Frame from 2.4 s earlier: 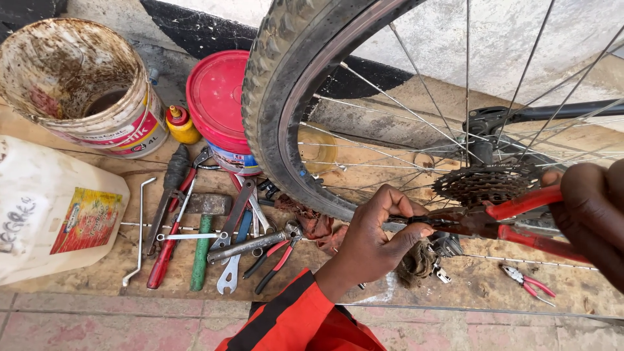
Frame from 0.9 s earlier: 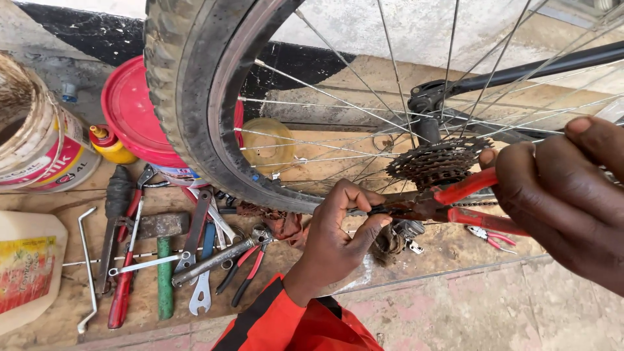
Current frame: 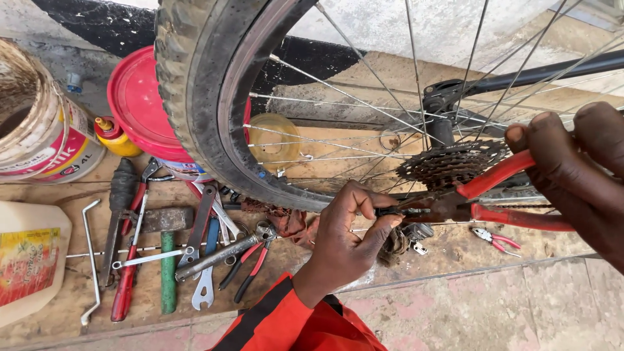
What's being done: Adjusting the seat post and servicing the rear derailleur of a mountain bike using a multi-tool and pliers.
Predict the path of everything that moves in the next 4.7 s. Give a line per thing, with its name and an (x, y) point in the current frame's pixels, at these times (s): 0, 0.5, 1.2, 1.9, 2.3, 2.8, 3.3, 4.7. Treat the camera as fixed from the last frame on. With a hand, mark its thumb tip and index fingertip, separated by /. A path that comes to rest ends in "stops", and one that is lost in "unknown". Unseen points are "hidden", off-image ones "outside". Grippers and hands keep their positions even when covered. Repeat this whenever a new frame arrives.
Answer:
large red-handled pliers with dark jaws: (468, 202) (459, 197) (459, 197) (463, 198) (460, 205) (475, 204) (492, 222) outside
left hand: (395, 223)/(367, 219) (394, 222)/(366, 216) (394, 222)/(366, 216) (395, 223)/(366, 215) (394, 222)/(363, 218) (394, 220)/(362, 222) (396, 220)/(375, 214) (428, 224)/(421, 206)
right hand: (533, 152)/(525, 124) (545, 146)/(501, 116) (529, 144)/(513, 124) (536, 135)/(508, 124) (572, 159)/(522, 159) (528, 215)/(537, 189) (556, 245)/(555, 246) outside

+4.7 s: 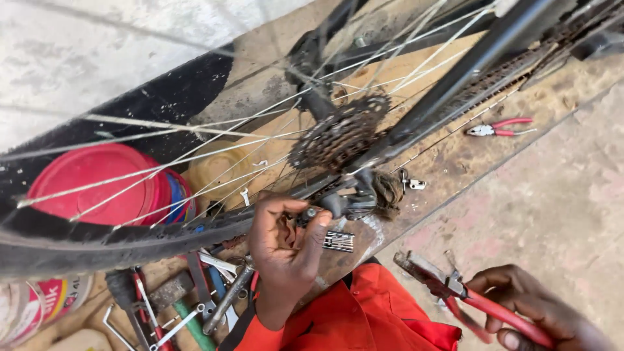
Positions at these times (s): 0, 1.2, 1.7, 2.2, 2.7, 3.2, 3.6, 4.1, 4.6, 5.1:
large red-handled pliers with dark jaws: (462, 292) (491, 350) (394, 288) (357, 259) (353, 234) (341, 224) (340, 215) (354, 214) (344, 213) (378, 216)
left hand: (323, 218)/(304, 206) (317, 245)/(298, 217) (298, 250)/(277, 228) (293, 242)/(277, 221) (288, 239)/(275, 215) (285, 236)/(271, 215) (284, 236)/(270, 215) (281, 236)/(267, 217) (282, 237)/(266, 217) (279, 231)/(265, 209)
right hand: (495, 333)/(485, 332) outside/(458, 341) (410, 332)/(400, 297) (403, 308)/(374, 266) (394, 259)/(374, 230) (394, 206)/(362, 175) (393, 162)/(361, 161) (423, 188)/(371, 159) (403, 176)/(361, 152) (432, 226)/(422, 202)

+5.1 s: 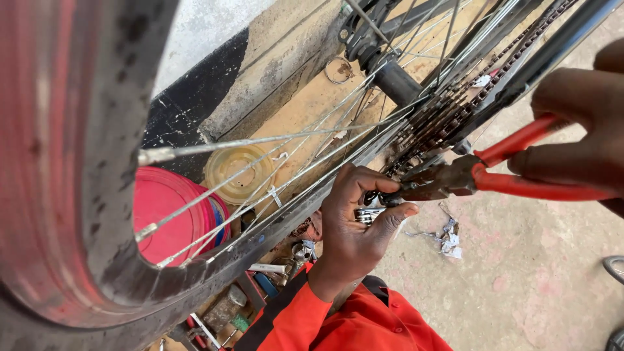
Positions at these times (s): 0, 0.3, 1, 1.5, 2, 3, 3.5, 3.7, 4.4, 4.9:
large red-handled pliers with dark jaws: (478, 172) (479, 167) (483, 157) (480, 160) (475, 157) (510, 261) (393, 260) (373, 250) (369, 240) (365, 234)
left hand: (414, 210)/(394, 191) (420, 214)/(400, 197) (424, 217)/(400, 196) (426, 221)/(414, 191) (426, 213)/(409, 201) (441, 219)/(410, 188) (414, 225)/(403, 207) (407, 219)/(402, 211) (393, 214)/(387, 201) (408, 216)/(401, 204)
right hand: (550, 168)/(534, 147) (533, 137)/(523, 121) (559, 67)/(511, 80) (533, 64)/(503, 100) (533, 109)/(546, 132) (554, 259)/(560, 267) (424, 282)/(419, 274) (402, 269)/(396, 259) (426, 250)/(432, 235) (424, 252)/(428, 243)

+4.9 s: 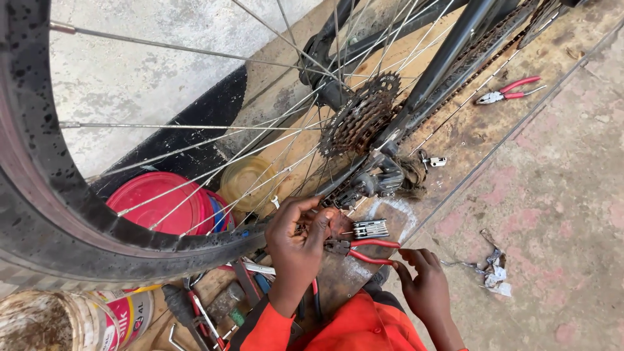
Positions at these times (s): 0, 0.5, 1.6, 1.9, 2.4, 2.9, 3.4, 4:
left hand: (330, 213)/(323, 201) (330, 204)/(324, 195) (327, 194)/(323, 182) (324, 197)/(319, 182) (323, 200)/(320, 187) (324, 194)/(320, 187) (327, 191)/(323, 182) (314, 247)/(309, 243)
right hand: (394, 264)/(401, 256) (394, 268)/(394, 260) (391, 267)/(393, 259) stops

